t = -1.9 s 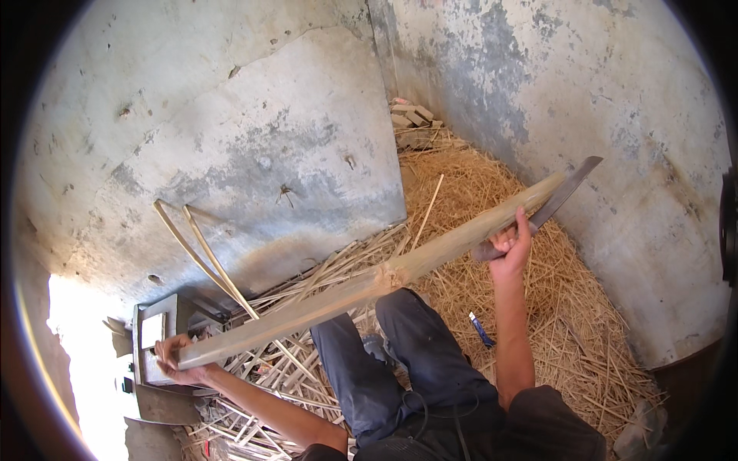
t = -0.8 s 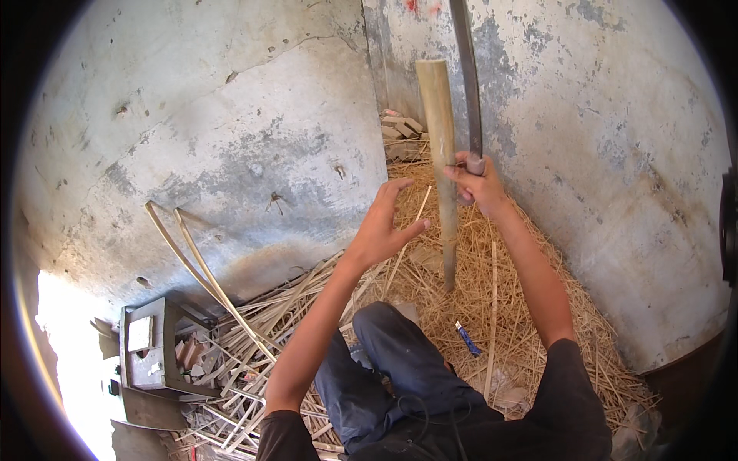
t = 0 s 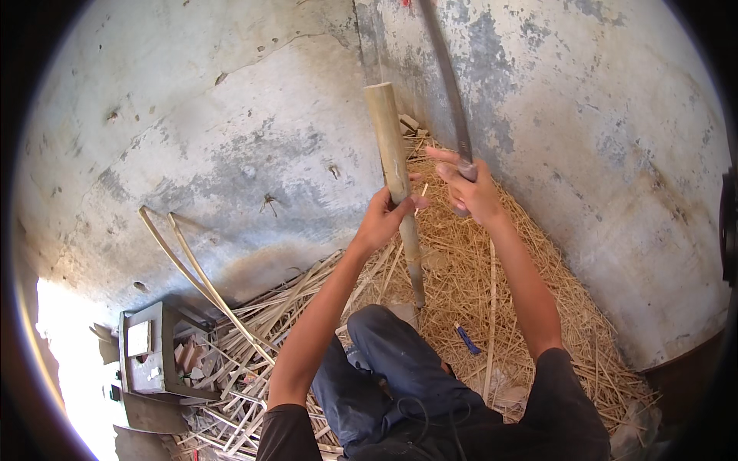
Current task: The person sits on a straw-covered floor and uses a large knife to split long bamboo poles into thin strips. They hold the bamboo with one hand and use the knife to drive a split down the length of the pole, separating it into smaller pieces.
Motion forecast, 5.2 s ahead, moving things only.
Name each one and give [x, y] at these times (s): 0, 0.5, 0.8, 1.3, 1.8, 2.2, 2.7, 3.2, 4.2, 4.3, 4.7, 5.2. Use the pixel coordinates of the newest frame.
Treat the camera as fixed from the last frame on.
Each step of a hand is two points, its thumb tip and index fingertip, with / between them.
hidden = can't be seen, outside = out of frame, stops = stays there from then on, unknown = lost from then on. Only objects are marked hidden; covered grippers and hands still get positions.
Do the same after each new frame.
long split bamboo pole: [404, 205] [419, 209] [433, 212] [431, 209] [426, 208] [426, 208] [419, 206] [405, 211] [406, 218] [407, 219] [400, 222] [399, 223]
large knife: [455, 109] [505, 207] [475, 243] [463, 235] [467, 246] [459, 263] [435, 289] [433, 273] [421, 242] [421, 237] [425, 287] [411, 248]
left hand: [414, 198]/[414, 176] [433, 203]/[425, 189] [456, 219]/[435, 209] [427, 167]/[430, 141] [430, 84]/[448, 95] [427, 84]/[440, 88] [414, 89]/[426, 88] [386, 97]/[396, 94] [384, 101]/[394, 97] [389, 101]/[398, 97] [368, 105]/[377, 100] [362, 108]/[371, 104]
right hand: [441, 170]/[431, 156] [478, 242]/[468, 240] [444, 272]/[446, 264] [439, 261]/[438, 262] [458, 267]/[447, 277] [472, 283]/[451, 307] [444, 297]/[434, 320] [449, 288]/[437, 316] [430, 272]/[428, 300] [430, 264]/[427, 294] [429, 300]/[435, 318] [414, 302]/[420, 305]

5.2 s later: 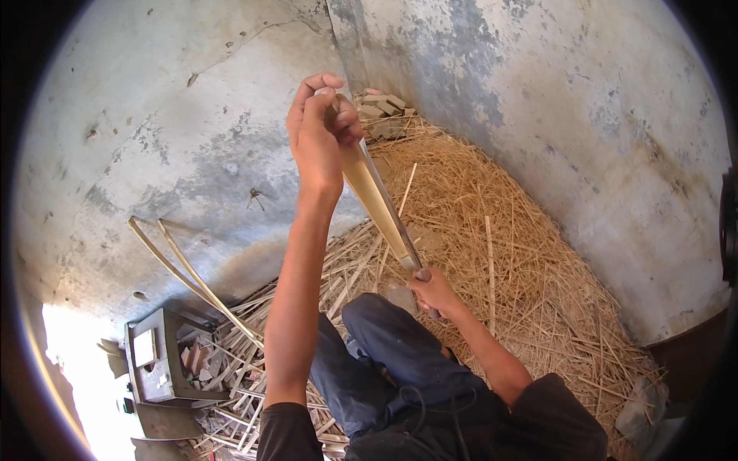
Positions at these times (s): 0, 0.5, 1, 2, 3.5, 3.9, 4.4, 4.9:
long split bamboo pole: [378, 210] [372, 212] [332, 274] [289, 309] [369, 218] [366, 218] [356, 217] [356, 216]
large knife: [401, 230] [424, 283] [426, 300] [517, 267] [436, 208] [409, 223] [423, 279] [409, 267]
left hand: [328, 91]/[338, 85] [317, 103]/[328, 96] [183, 245]/[241, 263] [104, 436]/[126, 440] [310, 100]/[328, 151] [310, 102]/[327, 152] [301, 105]/[319, 155] [294, 117]/[318, 175]
right hand: [409, 286]/[415, 289] [430, 317]/[433, 320] [428, 320]/[434, 323] [512, 273]/[512, 279] [438, 247]/[419, 274] [424, 251]/[411, 280] [431, 283]/[425, 307] [424, 279]/[417, 306]

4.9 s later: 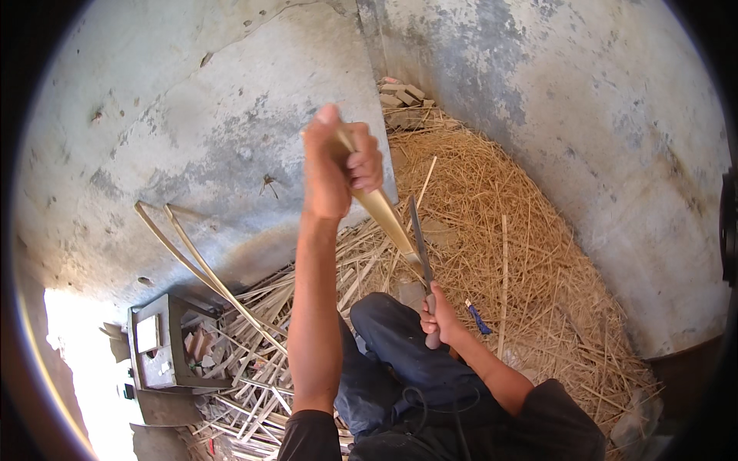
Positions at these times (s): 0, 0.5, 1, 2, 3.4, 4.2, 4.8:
long split bamboo pole: [386, 217] [390, 220] [388, 225] [406, 228] [377, 237] [381, 230] [388, 232]
large knife: [426, 265] [424, 265] [441, 247] [423, 247] [419, 263] [416, 225] [442, 214]
left hand: [323, 103]/[345, 169] [311, 108]/[339, 174] [312, 116]/[339, 179] [354, 99]/[368, 167] [280, 144]/[316, 197] [306, 132]/[336, 191] [324, 124]/[349, 188]
right hand: [441, 278]/[431, 306] [449, 273]/[435, 304] [451, 272]/[435, 300] [424, 303]/[434, 302] [416, 303]/[424, 305] [420, 287]/[430, 284] [436, 282]/[446, 281]

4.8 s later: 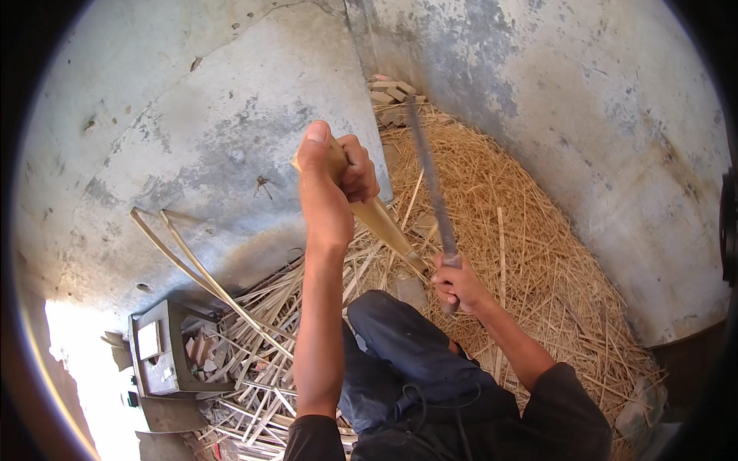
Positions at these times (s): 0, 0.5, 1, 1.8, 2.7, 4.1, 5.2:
long split bamboo pole: [382, 225] [381, 222] [373, 224] [379, 223] [383, 220] [367, 215] [380, 222]
large knife: [438, 207] [429, 253] [436, 271] [440, 202] [416, 251] [384, 214] [421, 265]
left hand: [315, 119]/[342, 182] [315, 122]/[343, 182] [304, 129]/[332, 188] [306, 118]/[331, 174] [317, 112]/[336, 162] [287, 116]/[315, 165] [299, 129]/[328, 181]
right hand: [435, 277]/[444, 275] [432, 297]/[439, 295] [438, 303]/[445, 301] [430, 276]/[441, 274] [418, 293]/[423, 289] [396, 278]/[404, 279] [421, 290]/[425, 294]

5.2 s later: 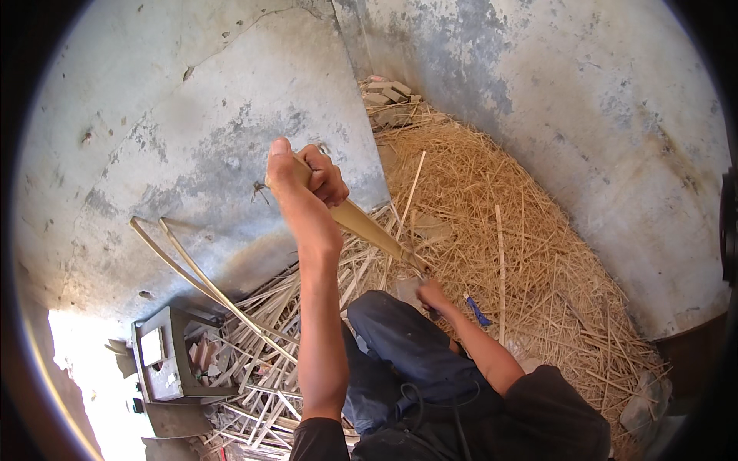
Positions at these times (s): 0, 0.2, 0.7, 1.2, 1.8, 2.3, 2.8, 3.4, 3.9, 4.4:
long split bamboo pole: [366, 227] [363, 231] [367, 232] [342, 269] [323, 325] [324, 322] [321, 321] [405, 223] [404, 224] [419, 224]
large knife: [415, 265] [415, 274] [405, 252] [423, 283] [416, 285] [406, 278] [406, 280] [398, 218] [387, 217] [367, 289]
left hand: [280, 141]/[313, 189] [272, 145]/[307, 192] [276, 148]/[310, 196] [211, 252]/[274, 271] [233, 395]/[222, 330] [386, 377]/[370, 360] [374, 303]/[368, 296] [385, 319]/[373, 300] [379, 363]/[370, 355] [373, 350]/[370, 352]
right hand: [417, 290]/[421, 294] [422, 298]/[424, 299] [412, 283]/[416, 282] [426, 304]/[428, 306] [427, 304]/[428, 313] [422, 310]/[426, 312] [422, 313]/[425, 312] [445, 264]/[447, 252] [459, 246]/[456, 230] [443, 260]/[443, 251]

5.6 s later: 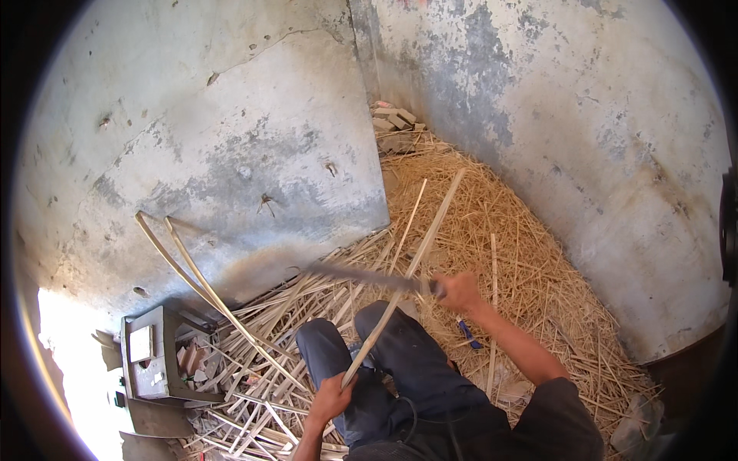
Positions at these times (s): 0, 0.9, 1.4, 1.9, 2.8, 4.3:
long split bamboo pole: [413, 267] [346, 248] [313, 223] [409, 180] [428, 196] [411, 204]
large knife: [386, 280] [486, 275] [475, 207] [450, 151] [433, 213] [443, 247]
left hand: [354, 378]/[349, 381] [297, 390]/[294, 400] [300, 273]/[297, 286] [398, 249]/[401, 244] [406, 127]/[413, 87] [396, 73]/[407, 77]
right hand: [442, 289]/[437, 282] [492, 307]/[496, 313] [452, 244]/[440, 239] [412, 193]/[401, 189] [429, 251]/[432, 252] [452, 270]/[435, 291]

